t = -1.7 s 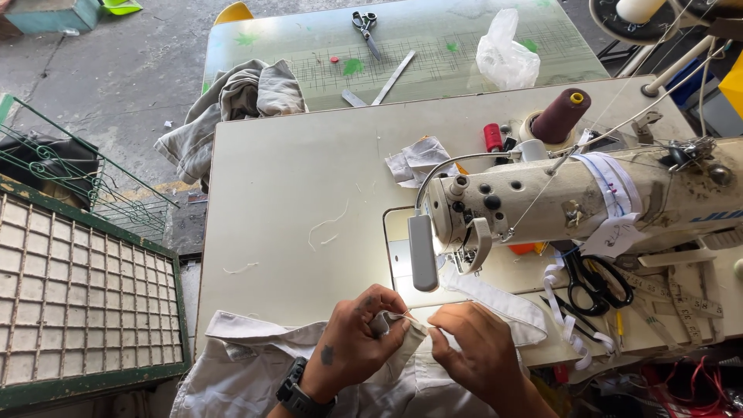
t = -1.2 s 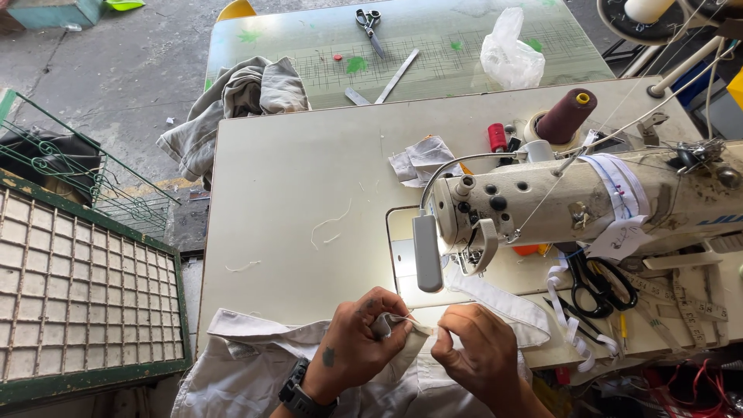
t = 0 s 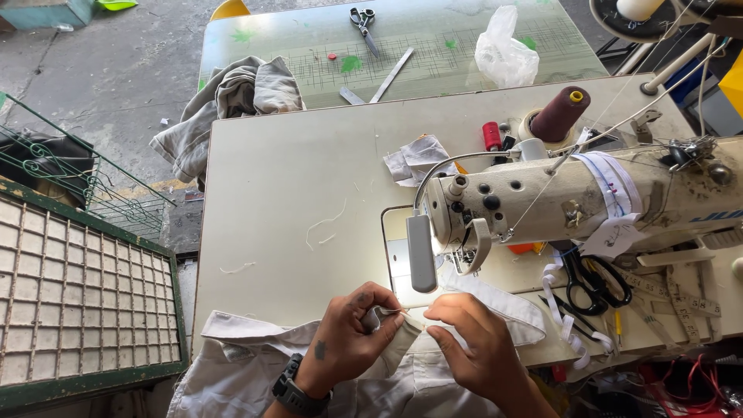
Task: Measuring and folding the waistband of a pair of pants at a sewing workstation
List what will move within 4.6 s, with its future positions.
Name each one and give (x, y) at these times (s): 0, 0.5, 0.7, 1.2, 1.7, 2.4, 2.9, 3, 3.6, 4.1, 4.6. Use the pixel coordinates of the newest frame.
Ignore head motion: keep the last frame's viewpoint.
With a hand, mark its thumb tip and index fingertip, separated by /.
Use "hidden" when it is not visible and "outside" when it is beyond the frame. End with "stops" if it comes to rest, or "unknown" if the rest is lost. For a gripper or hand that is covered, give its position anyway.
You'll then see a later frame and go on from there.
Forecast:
light grey pants: (340, 376) (340, 377) (339, 377) (353, 374) (350, 384) (350, 373) (371, 371) (372, 373) (349, 379) (337, 388) (353, 385)
left hand: (400, 317)/(397, 315) (398, 314)/(392, 312) (402, 313)/(396, 312) (308, 303)/(301, 273) (239, 330)/(225, 313) (238, 318)/(228, 301) (378, 325)/(392, 324) (382, 334)/(405, 321) (432, 347)/(411, 351) (429, 362)/(398, 349) outside
right hand: (434, 327)/(428, 317) (445, 339)/(431, 342) (410, 326)/(418, 332) (463, 348)/(486, 364) (448, 320)/(431, 314) (488, 304)/(483, 290) (603, 305)/(599, 293) (618, 318)/(622, 296) (471, 351)/(468, 309) (473, 363)/(465, 346) unknown

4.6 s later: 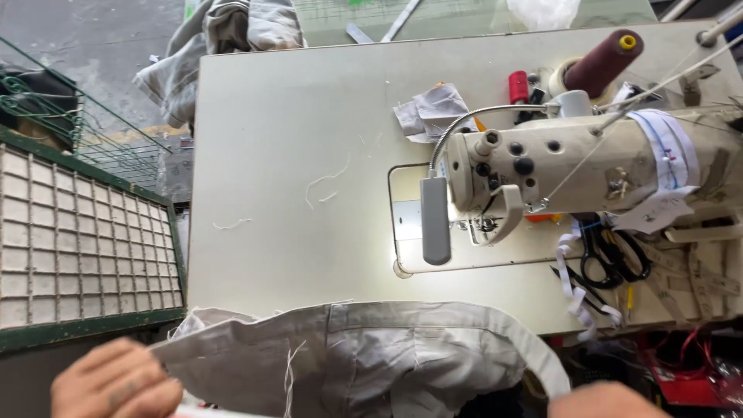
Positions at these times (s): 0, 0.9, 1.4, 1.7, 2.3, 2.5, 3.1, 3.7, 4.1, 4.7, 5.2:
light grey pants: (354, 360) (345, 345) (342, 340) (339, 340) (342, 340) stops
left hand: (190, 403)/(180, 393) (433, 315)/(422, 336) (438, 304)/(424, 311) (431, 300)/(430, 301) (436, 312)/(441, 308) (432, 294)/(431, 291) (438, 295)/(439, 289) (439, 298)/(430, 298) (433, 305)/(434, 304) (441, 315)/(436, 291) (432, 307)/(431, 312)

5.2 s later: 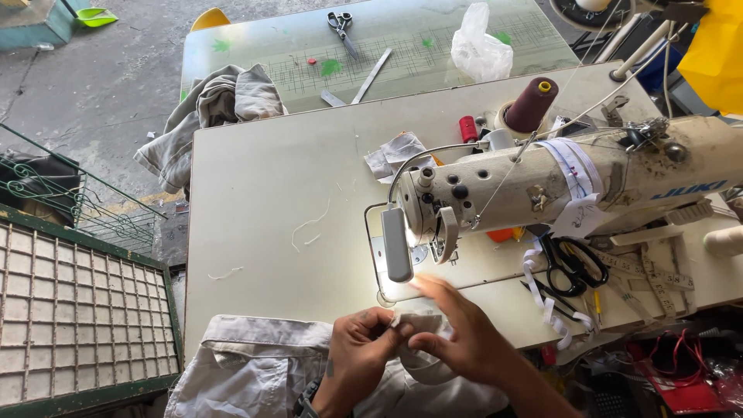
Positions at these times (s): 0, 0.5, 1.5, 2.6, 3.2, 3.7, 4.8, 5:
light grey pants: (327, 372) (325, 375) (318, 368) (346, 325) stops
left hand: (408, 327)/(407, 331) (375, 304)/(383, 316) (377, 311)/(379, 324) (388, 272)/(374, 276) (394, 268)/(371, 272) (402, 268)/(372, 270) (408, 268)/(397, 267) (396, 264)/(388, 268)
right hand: (414, 342)/(411, 290) (414, 331)/(421, 330) (404, 338)/(408, 341) (419, 291)/(426, 285) (419, 292)/(424, 287) (418, 294)/(422, 289) (424, 291)/(424, 293) (425, 297)/(424, 283)

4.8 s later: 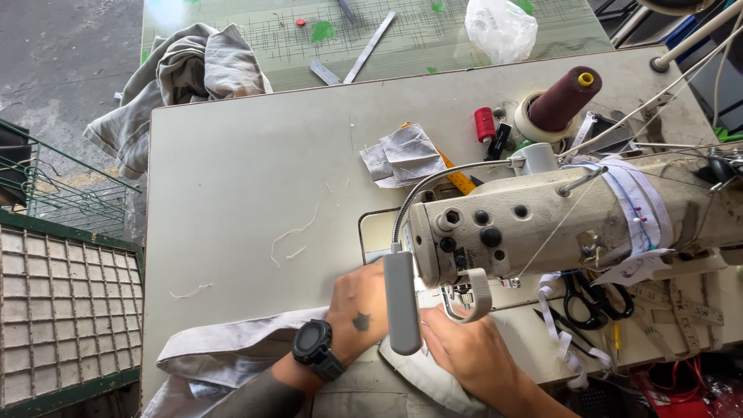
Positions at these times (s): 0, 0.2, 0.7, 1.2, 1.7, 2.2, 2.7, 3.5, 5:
light grey pants: (331, 374) (334, 369) (334, 365) (335, 367) (335, 365) (336, 368) (337, 371) (339, 367) (349, 377)
left hand: (408, 297)/(395, 295) (394, 290)/(384, 297) (388, 301)/(386, 305) (379, 301)/(382, 301) (386, 298)/(369, 322) (376, 286)/(364, 301) (372, 286)/(365, 299) (369, 287)/(364, 295) (379, 317)/(366, 329)
right hand: (426, 325)/(426, 328) (426, 332)/(427, 316) (419, 335)/(419, 302) (424, 331)/(420, 298) (421, 335)/(419, 302) (425, 321)/(425, 290) (675, 304)/(664, 267) (678, 298)/(672, 270) (426, 333)/(442, 333)

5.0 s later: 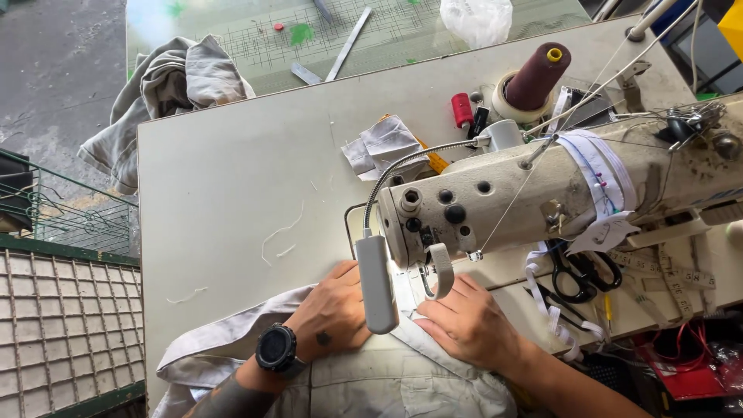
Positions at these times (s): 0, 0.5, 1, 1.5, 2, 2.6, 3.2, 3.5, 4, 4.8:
left hand: (365, 305)/(352, 318) (359, 307)/(347, 316) (390, 302)/(390, 314) (387, 300)/(396, 300) (390, 295)/(394, 298) (387, 311)/(402, 297) (389, 301)/(396, 301) (377, 300)/(395, 296) (388, 306)/(381, 319) (374, 305)/(357, 327)
right hand: (412, 316)/(428, 315) (415, 313)/(411, 314) (423, 334)/(416, 334) (412, 305)/(418, 310) (418, 319)/(414, 303) (432, 338)/(418, 329) (435, 298)/(432, 298) (467, 285)/(468, 281) (426, 340)/(409, 322) (421, 314)/(407, 313)

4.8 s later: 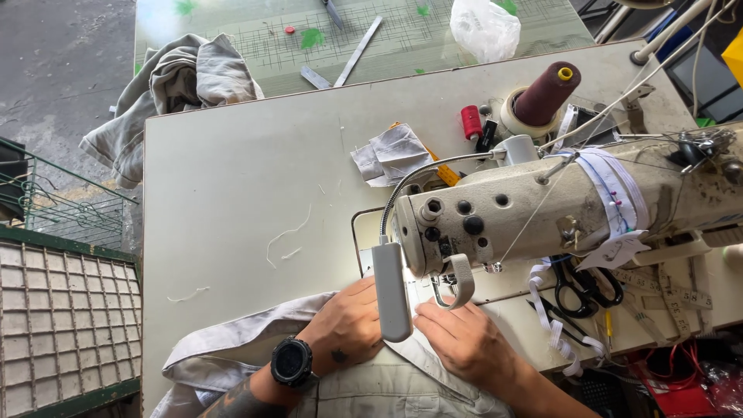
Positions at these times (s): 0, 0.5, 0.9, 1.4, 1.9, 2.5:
light grey pants: (339, 372) (335, 361) stops
left hand: (384, 311)/(367, 332) (383, 285)/(371, 298) (384, 279)/(371, 294) (386, 284)/(366, 299) (379, 281)/(364, 299) (359, 275)/(366, 277)
right hand: (430, 322)/(416, 320) (426, 293)/(410, 291) (423, 302)/(414, 290) (424, 309)/(416, 292) (425, 312)/(417, 293) (661, 283)/(666, 252)

